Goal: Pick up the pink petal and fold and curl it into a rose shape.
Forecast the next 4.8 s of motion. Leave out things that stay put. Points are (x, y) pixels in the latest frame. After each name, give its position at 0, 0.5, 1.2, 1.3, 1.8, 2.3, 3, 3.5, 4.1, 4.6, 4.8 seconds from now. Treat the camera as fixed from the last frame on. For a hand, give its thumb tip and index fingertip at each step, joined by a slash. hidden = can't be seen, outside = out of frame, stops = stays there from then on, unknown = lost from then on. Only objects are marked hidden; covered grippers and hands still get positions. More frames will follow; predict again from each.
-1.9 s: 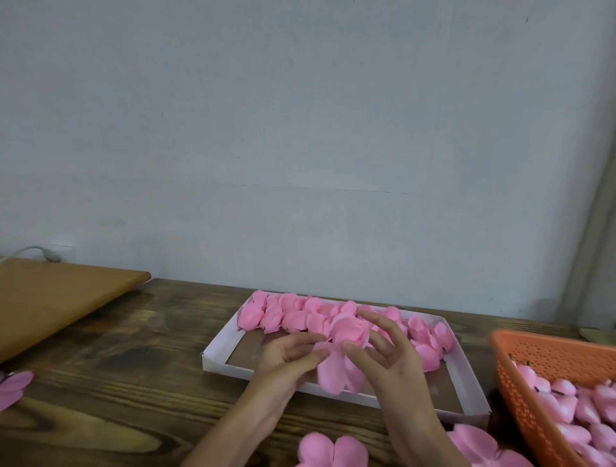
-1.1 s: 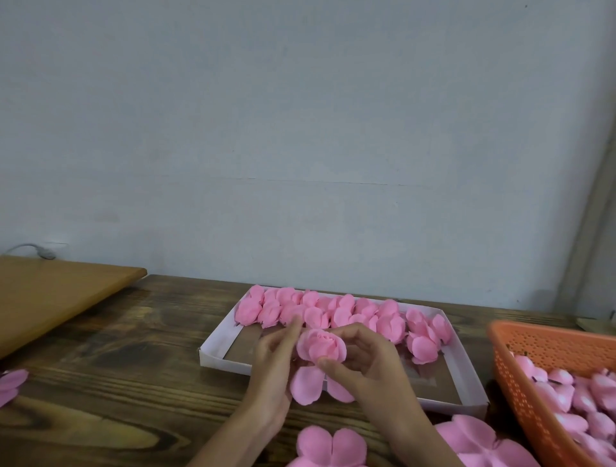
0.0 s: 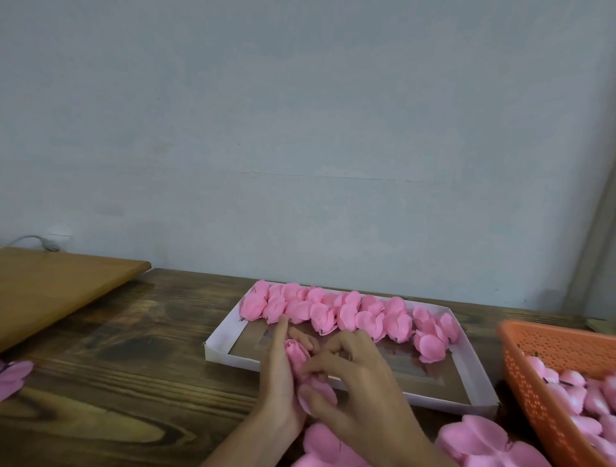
pink foam rose: (304, 368) (301, 362) (315, 358) (317, 364) (324, 373) (305, 359) (304, 355) (311, 350) (320, 358) (332, 367) (332, 366)
left hand: (296, 313)/(307, 350) (300, 312)/(308, 353) (319, 318)/(338, 347) (326, 324)/(337, 347) (327, 320)/(330, 359) (286, 310)/(303, 337) (289, 310)/(310, 339) (346, 343)/(341, 326) (361, 381)/(349, 346) (357, 405)/(355, 340) (355, 395)/(357, 340)
right hand: (304, 392)/(299, 376) (314, 382)/(307, 388) (318, 363)/(319, 366) (328, 359)/(328, 363) (308, 376)/(339, 348) (312, 363)/(322, 374) (309, 379)/(311, 357) (315, 374)/(317, 356) (362, 355)/(341, 349) (328, 384)/(324, 355) (327, 386)/(323, 358)

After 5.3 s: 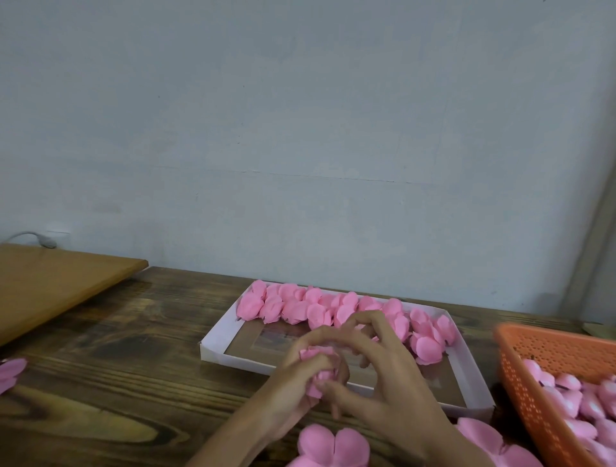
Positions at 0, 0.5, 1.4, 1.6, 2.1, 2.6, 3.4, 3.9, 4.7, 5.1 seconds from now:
pink foam rose: (319, 368) (316, 353) (313, 354) (313, 355) (295, 345) (313, 348) (307, 348) (306, 346) (303, 352) (302, 354)
left hand: (342, 357)/(349, 339) (334, 334)/(336, 312) (338, 359)/(331, 357) (323, 359)/(317, 363) (335, 345)/(316, 356) (344, 335)/(345, 322) (352, 346)/(356, 345) (338, 330)/(336, 361) (322, 365)/(318, 354) (330, 353)/(315, 355)
right hand: (320, 382)/(319, 342) (311, 363)/(322, 348) (321, 374)/(308, 347) (317, 372)/(314, 354) (321, 353)/(322, 330) (310, 370)/(307, 346) (317, 355)/(305, 350) (300, 360)/(297, 348) (312, 378)/(302, 350) (311, 395)/(295, 364)

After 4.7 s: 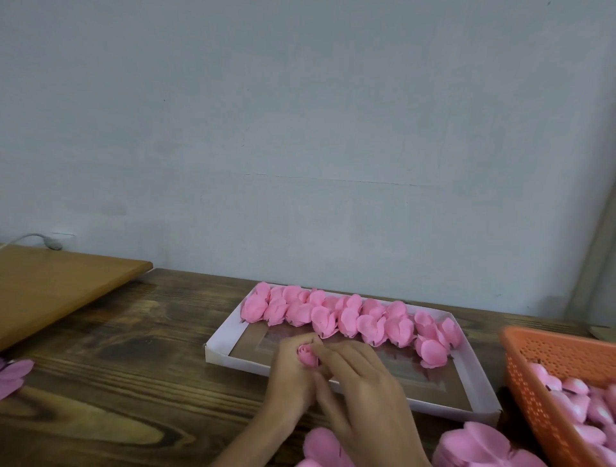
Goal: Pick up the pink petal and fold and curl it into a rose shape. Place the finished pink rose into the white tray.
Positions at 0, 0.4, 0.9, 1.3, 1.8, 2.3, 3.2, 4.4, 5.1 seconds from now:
pink foam rose: (308, 355) (308, 357) (309, 357) (316, 361) (315, 370) (265, 318) (264, 309) (250, 328) (250, 328)
pink five-lobed petal: (325, 453) (325, 453) (325, 453) (325, 453) (325, 453) (325, 453) (325, 453) outside (318, 383)
left hand: (327, 368)/(323, 357) (336, 356)/(320, 358) (332, 356)/(321, 363) (351, 345)/(349, 351) (345, 333)/(339, 373) (274, 310)/(269, 314) (273, 314)/(264, 279) (315, 452)/(311, 431) (294, 354)/(291, 362)
right hand: (317, 381)/(308, 353) (317, 398)/(301, 367) (321, 382)/(307, 353) (312, 384)/(313, 352) (312, 377)/(300, 370) (350, 346)/(358, 364) (364, 335)/(369, 356) (582, 406)/(579, 382) (514, 302)/(499, 300)

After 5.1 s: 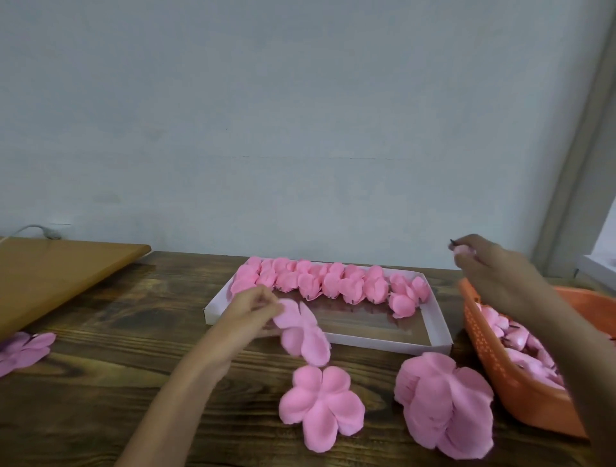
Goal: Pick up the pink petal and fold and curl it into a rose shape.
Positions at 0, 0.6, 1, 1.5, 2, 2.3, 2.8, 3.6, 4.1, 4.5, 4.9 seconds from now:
pink five-lobed petal: (301, 328) (305, 300) (309, 300) (308, 298) (312, 301) (307, 304) (312, 304) (318, 312) (316, 311) (322, 315) (330, 302)
pink foam bud with stem: (464, 251) (329, 298) (329, 306) (332, 300) (333, 303) (331, 302) (332, 297) (330, 294) (324, 300) (332, 300) (346, 291)
left hand: (282, 308)/(279, 314) (287, 290)/(285, 294) (290, 284)/(287, 286) (289, 282)/(287, 288) (293, 284)/(289, 289) (295, 283)/(290, 290) (321, 291)/(309, 278) (324, 301)/(319, 290) (314, 291)/(313, 289) (320, 286)/(322, 291) (324, 302)/(322, 294)
right hand: (458, 253)/(450, 253) (320, 302)/(322, 290) (320, 310)/(324, 303) (324, 306)/(329, 299) (325, 308)/(329, 302) (323, 309)/(326, 304) (323, 304)/(337, 297) (320, 301)/(333, 283) (317, 310)/(324, 295) (320, 307)/(329, 298) (331, 297)/(343, 285)

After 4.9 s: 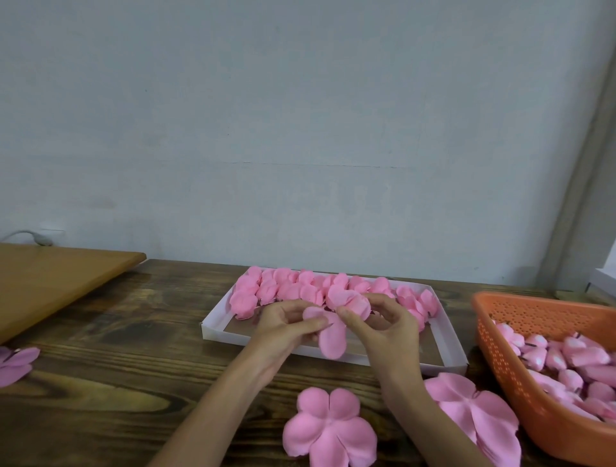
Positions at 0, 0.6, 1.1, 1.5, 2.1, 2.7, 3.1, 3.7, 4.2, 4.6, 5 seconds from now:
pink five-lobed petal: (336, 318) (332, 332) (344, 317) (332, 314) (316, 342) (311, 338) (293, 331) (286, 326) (286, 322) (287, 323) (288, 328)
pink foam bud with stem: (355, 306) (342, 319) (359, 308) (346, 316) (321, 336) (311, 327) (290, 319) (281, 318) (285, 319) (285, 319) (287, 324)
left hand: (332, 318)/(328, 309) (326, 305)/(329, 305) (334, 319)/(329, 298) (320, 307)/(324, 304) (304, 299)/(323, 324) (295, 298)/(327, 326) (276, 294)/(299, 320) (275, 292)/(297, 311) (267, 288)/(300, 315) (269, 290)/(298, 315) (274, 292)/(295, 329)
right hand: (339, 312)/(351, 300) (322, 326)/(336, 313) (338, 312)/(359, 309) (326, 321)/(343, 314) (304, 347)/(319, 336) (310, 343)/(317, 343) (309, 328)/(325, 324) (298, 355)/(311, 344) (291, 357)/(304, 340) (299, 362)/(296, 345) (303, 355)/(305, 349)

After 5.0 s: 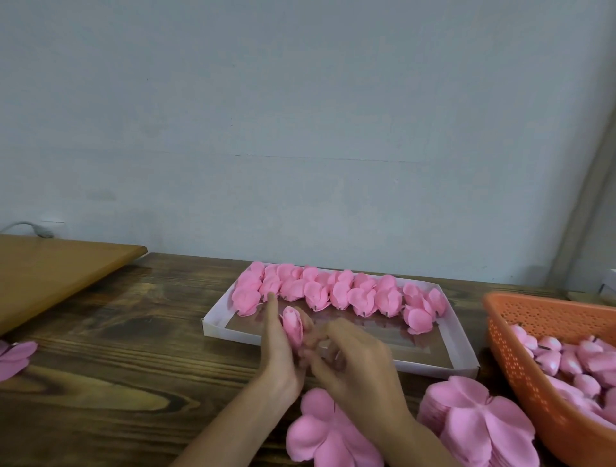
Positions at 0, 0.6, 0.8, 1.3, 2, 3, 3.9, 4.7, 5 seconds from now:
pink five-lobed petal: (293, 327) (326, 327) (320, 329) (321, 332) (271, 313) (271, 315) (274, 316) (284, 311) (294, 316)
pink foam bud with stem: (292, 323) (327, 324) (320, 325) (320, 330) hidden hidden hidden hidden hidden
pink five-lobed petal: (332, 428) (332, 428) (332, 428) (332, 428) (332, 428) (332, 421) (330, 420) (331, 346) (322, 344)
left hand: (278, 289)/(299, 328) (342, 307)/(353, 318) (343, 367)/(350, 329) (347, 348)/(338, 345) (290, 285)/(279, 315) (287, 283)/(278, 311) (292, 285)/(281, 312) (283, 271)/(310, 281) (298, 274)/(321, 281)
right hand: (309, 355)/(311, 349) (321, 337)/(326, 312) (318, 339)/(324, 316) (324, 336)/(326, 324) (307, 405)/(308, 391) (308, 387)/(308, 380) (310, 393)/(311, 393) (332, 339)/(331, 343) (327, 340)/(327, 354)

